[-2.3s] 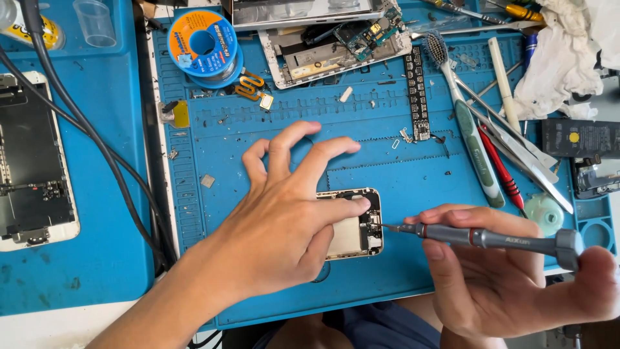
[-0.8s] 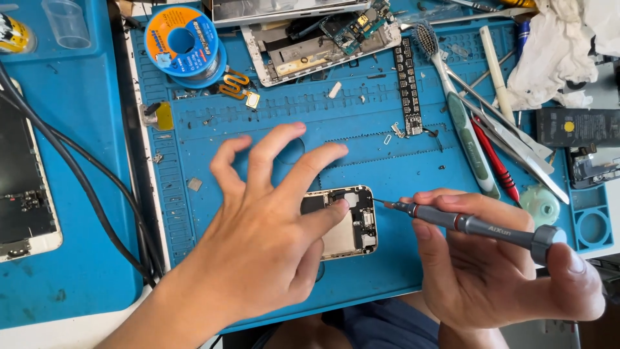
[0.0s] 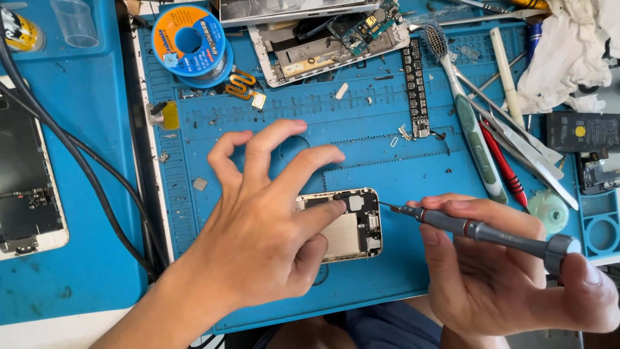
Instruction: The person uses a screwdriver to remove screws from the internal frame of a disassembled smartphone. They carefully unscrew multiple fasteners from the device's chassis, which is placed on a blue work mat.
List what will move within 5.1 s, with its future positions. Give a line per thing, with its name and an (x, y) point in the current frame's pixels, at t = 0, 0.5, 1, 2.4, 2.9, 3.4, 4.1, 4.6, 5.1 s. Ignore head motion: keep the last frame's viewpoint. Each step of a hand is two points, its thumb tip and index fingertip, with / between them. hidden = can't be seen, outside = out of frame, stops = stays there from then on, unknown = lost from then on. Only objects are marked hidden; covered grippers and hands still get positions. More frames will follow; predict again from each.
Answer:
gray precision screwdriver: (479, 231) (472, 235) (466, 237) (460, 251) (446, 250) (442, 254) (430, 249) (421, 265) (429, 262)
left hand: (305, 229)/(332, 220) (320, 227)/(321, 221) (343, 202)/(351, 208) (355, 211)/(364, 216) (349, 210)/(354, 224) (351, 214)/(353, 222) stops
right hand: (433, 218)/(578, 264) (431, 222)/(557, 272) (429, 227)/(552, 279) (422, 243)/(562, 287) (414, 239)/(526, 285) (410, 243)/(518, 301) (443, 260)/(420, 206) (438, 289)/(465, 304) (441, 246)/(401, 236)

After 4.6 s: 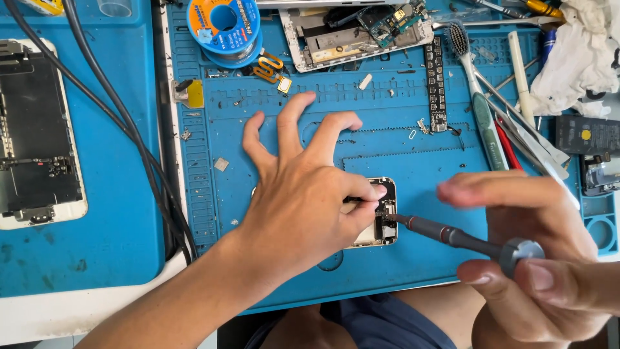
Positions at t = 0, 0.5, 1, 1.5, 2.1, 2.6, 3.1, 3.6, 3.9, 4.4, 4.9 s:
gray precision screwdriver: (459, 238) (457, 241) (427, 260) (518, 203) (489, 191) (542, 183) (412, 74) (446, 64) (443, 67) (446, 67) (447, 80)
open smartphone chassis with empty battery bay: (347, 215) (346, 215) (343, 214) (347, 212) (330, 213) stops
left hand: (370, 196)/(380, 202) (372, 197)/(379, 205) (371, 201)/(380, 206) (376, 210)/(388, 200) (354, 166)/(361, 161) (330, 130)/(328, 122) (328, 137)/(331, 130) (365, 169)/(359, 142) (366, 163)/(361, 146) (367, 163)/(360, 154) (368, 166)/(361, 154)
right hand: (475, 262)/(508, 271) (470, 227)/(430, 217) (399, 284)/(435, 303) (458, 200)/(606, 223) (437, 204)/(553, 203) (492, 193)/outside (392, 112)/(460, 33) (434, 89)/(526, 5) (429, 96)/(520, 9) (428, 96)/(529, 10) (424, 109)/(537, 17)

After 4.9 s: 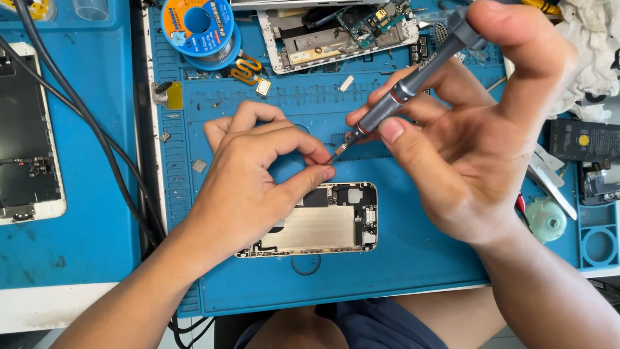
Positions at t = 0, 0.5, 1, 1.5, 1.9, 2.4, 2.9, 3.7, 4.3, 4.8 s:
gray precision screwdriver: (403, 92) (389, 118) (390, 126) (373, 136) (366, 167) (393, 180) (390, 183) (397, 188) (396, 185) (383, 180)
left hand: (337, 175)/(331, 163) (337, 178)/(327, 169) (342, 191)/(329, 183) (343, 205)/(326, 184) (340, 203)/(326, 185) (339, 201)/(323, 188) (335, 198)/(322, 190) (331, 188)/(327, 193) (321, 202)/(331, 193) (327, 197)/(332, 195)
right hand: (385, 121)/(485, 30) (371, 152)/(465, 73) (373, 157)/(454, 81) (364, 169)/(423, 98) (361, 223)/(393, 156) (419, 178)/(414, 192) (359, 223)/(383, 175) (413, 208)/(400, 184) (433, 184)/(382, 178) (391, 200)/(406, 184)

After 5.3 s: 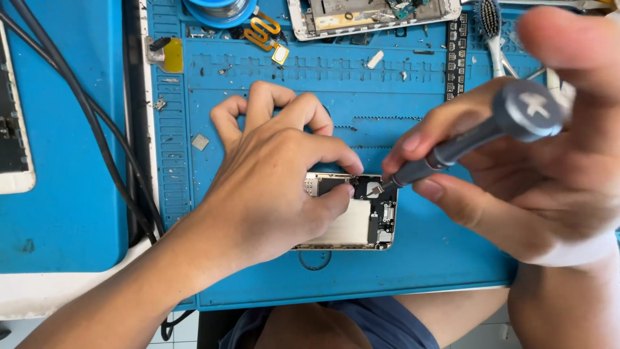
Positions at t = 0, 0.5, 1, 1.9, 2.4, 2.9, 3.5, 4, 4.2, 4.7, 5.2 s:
gray precision screwdriver: (453, 148) (441, 142) (443, 140) (436, 148) (437, 152) (439, 155) (438, 156) (437, 156) (436, 157) (436, 160) (433, 173)
right hand: (429, 190)/(539, 25) (414, 182)/(480, 69) (420, 184)/(486, 64) (415, 185)/(480, 87) (416, 188)/(480, 114) (419, 193)/(482, 116) (416, 194)/(478, 124) (417, 194)/(477, 124) (416, 192)/(472, 124) (418, 199)/(476, 129) (415, 204)/(477, 159)

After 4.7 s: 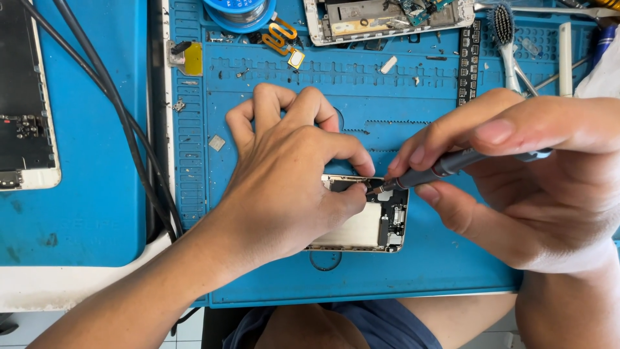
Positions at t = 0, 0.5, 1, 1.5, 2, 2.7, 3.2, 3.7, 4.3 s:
gray precision screwdriver: (450, 164) (447, 176) (446, 190) (470, 222) (471, 235) (478, 217) (543, 245) (551, 257) (561, 256)
left hand: (359, 190)/(371, 186) (358, 188)/(372, 187) (358, 183)/(371, 189) (357, 186)/(370, 188) (355, 187)/(367, 189) (359, 191)/(368, 188) (358, 191)/(368, 190) (358, 188)/(367, 189) (426, 294)/(447, 237)
right hand: (430, 202)/(491, 135) (427, 207)/(492, 164) (431, 215)/(474, 198) (435, 234)/(590, 180) (431, 232)/(469, 228) (426, 220)/(458, 207) (492, 233)/(547, 231) (494, 237)/(556, 232) (479, 259)/(513, 261)

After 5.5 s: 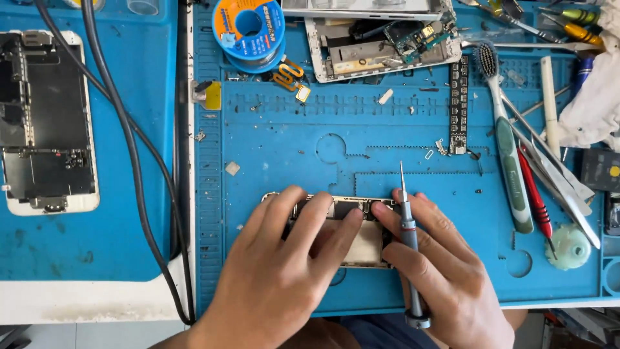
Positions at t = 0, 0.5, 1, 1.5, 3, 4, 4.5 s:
gray precision screwdriver: (411, 247) (406, 249) (402, 247) (406, 245) (490, 235) (465, 229) (488, 230)
left hand: (334, 231)/(356, 213) (336, 233)/(358, 207) (336, 224)/(349, 203) (335, 219)/(365, 206) (386, 265)/(373, 208) (379, 262)/(385, 214) (379, 261)/(382, 212)
right hand: (382, 306)/(381, 258) (389, 273)/(379, 255) (391, 284)/(373, 257) (380, 323)/(376, 260) (456, 241)/(473, 242) (457, 234)/(453, 253) (450, 234)/(466, 237)

